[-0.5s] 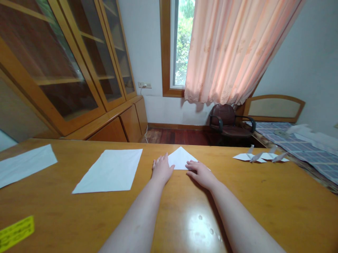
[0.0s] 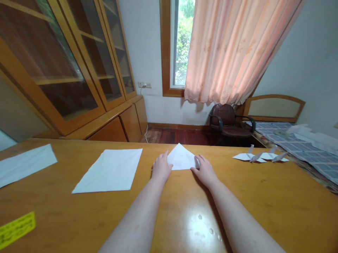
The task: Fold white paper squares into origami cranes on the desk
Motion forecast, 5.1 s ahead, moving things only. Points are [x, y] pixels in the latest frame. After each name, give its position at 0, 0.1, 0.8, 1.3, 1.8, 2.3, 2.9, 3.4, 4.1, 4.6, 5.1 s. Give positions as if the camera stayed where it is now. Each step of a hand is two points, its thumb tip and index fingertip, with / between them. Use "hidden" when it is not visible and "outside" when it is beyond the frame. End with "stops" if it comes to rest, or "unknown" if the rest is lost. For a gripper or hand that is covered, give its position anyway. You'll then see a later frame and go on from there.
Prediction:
white origami paper square: [181, 159] [181, 158] [182, 153] [183, 159] [183, 160] [183, 162] [183, 162] [185, 162] [190, 158] [186, 157] [186, 157]
left hand: [171, 164]/[167, 151] [171, 165]/[167, 151] [169, 164]/[177, 160] [173, 166]/[179, 161] [168, 162]/[158, 154] [168, 163]/[160, 157] [167, 162]/[158, 160] [167, 163]/[161, 160] [177, 170]/[177, 158] [170, 154]/[170, 151] [179, 170]/[178, 159]
right hand: [192, 168]/[195, 156] [193, 167]/[196, 155] [196, 164]/[191, 157] [187, 172]/[183, 171] [187, 172]/[185, 173] [186, 172]/[185, 174] [186, 172]/[185, 174] [187, 172]/[186, 174] [190, 166]/[189, 165] [188, 172]/[186, 170] [187, 175]/[184, 170]

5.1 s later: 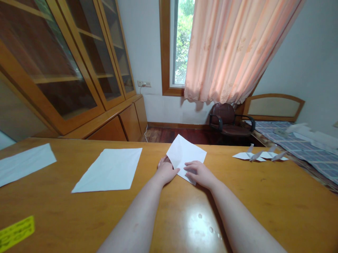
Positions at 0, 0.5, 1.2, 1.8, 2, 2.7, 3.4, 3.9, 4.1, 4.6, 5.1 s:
white origami paper square: [186, 156] [190, 156] [191, 158] [192, 163] [192, 164] [190, 160] [189, 159] [188, 159] [189, 159] [192, 160] [189, 160]
left hand: [179, 169]/[178, 159] [177, 172]/[182, 161] [183, 173]/[184, 164] [184, 180]/[188, 169] [183, 180]/[189, 170] [183, 174]/[184, 164] [184, 173]/[180, 162] [183, 174]/[180, 157] [181, 172]/[180, 158] [180, 170]/[181, 161] [179, 166]/[180, 159]
right hand: [186, 174]/[183, 169] [187, 173]/[183, 168] [194, 160]/[187, 165] [192, 164]/[190, 161] [193, 167]/[191, 160] [191, 166]/[188, 163] [187, 172]/[184, 167] [189, 172]/[184, 168] [190, 170]/[183, 168] [194, 166]/[187, 162] [189, 175]/[184, 166]

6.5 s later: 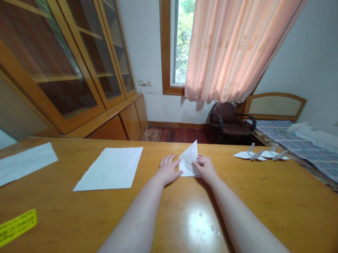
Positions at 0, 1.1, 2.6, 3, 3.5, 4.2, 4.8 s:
right hand: [192, 162]/[192, 168] [193, 171]/[185, 167] [191, 171]/[184, 167] [193, 169]/[187, 164] [204, 160]/[199, 156] [192, 167]/[191, 160] [190, 168]/[185, 164]

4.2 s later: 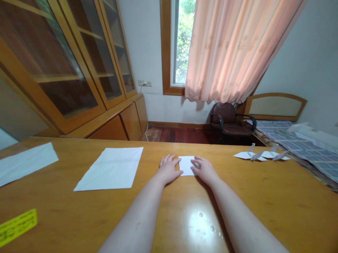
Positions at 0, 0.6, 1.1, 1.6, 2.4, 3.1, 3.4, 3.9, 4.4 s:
white origami paper square: [187, 166] [188, 166] [189, 166] [188, 166] [190, 169] [187, 173] [188, 170] [187, 167] [185, 168]
right hand: [192, 167]/[191, 160] [190, 168]/[185, 164] [188, 171]/[184, 161] [188, 170]/[187, 159] [188, 171]/[186, 160] [188, 171]/[185, 161] [190, 168]/[190, 158] [191, 166]/[189, 157] [189, 172]/[184, 163]

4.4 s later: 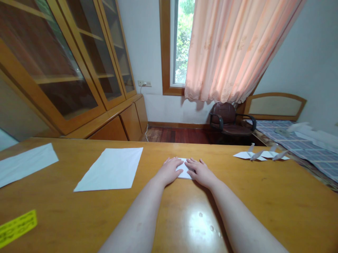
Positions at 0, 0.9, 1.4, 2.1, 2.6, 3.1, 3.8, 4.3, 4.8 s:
left hand: [182, 170]/[184, 162] [173, 160]/[174, 159] [173, 161]/[176, 159] [180, 167]/[182, 158] [182, 171]/[183, 161] [183, 172]/[182, 161] [182, 172]/[180, 158] [178, 167]/[175, 155] [183, 174]/[182, 160]
right hand: [188, 172]/[184, 163] [188, 174]/[186, 163] [188, 173]/[185, 165] [189, 167]/[185, 166] [191, 168]/[193, 154] [188, 172]/[188, 159] [187, 177]/[185, 163] [187, 182]/[185, 162] [190, 168]/[188, 162]

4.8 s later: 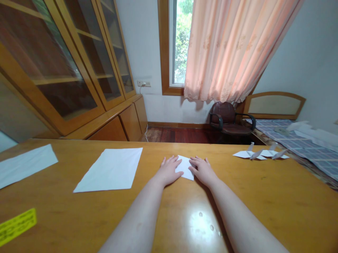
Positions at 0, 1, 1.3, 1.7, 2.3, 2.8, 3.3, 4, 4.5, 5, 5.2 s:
white origami paper square: [185, 167] [186, 166] [191, 171] [192, 172] [192, 172] [189, 170] [184, 167] stops
left hand: [183, 173]/[182, 160] [184, 174]/[185, 164] [185, 173]/[186, 169] [184, 174]/[186, 168] [184, 174]/[187, 166] [185, 175]/[187, 165] [182, 171]/[183, 162] [178, 163]/[179, 161] [174, 159]/[178, 156] [176, 164]/[179, 165] [178, 163]/[179, 163]
right hand: [189, 168]/[188, 161] [194, 164]/[194, 158] [196, 162]/[195, 157] [193, 163]/[192, 161] [192, 164]/[189, 164] [192, 165]/[188, 163] [189, 173]/[187, 161] [187, 175]/[185, 164] [188, 173]/[185, 164] stops

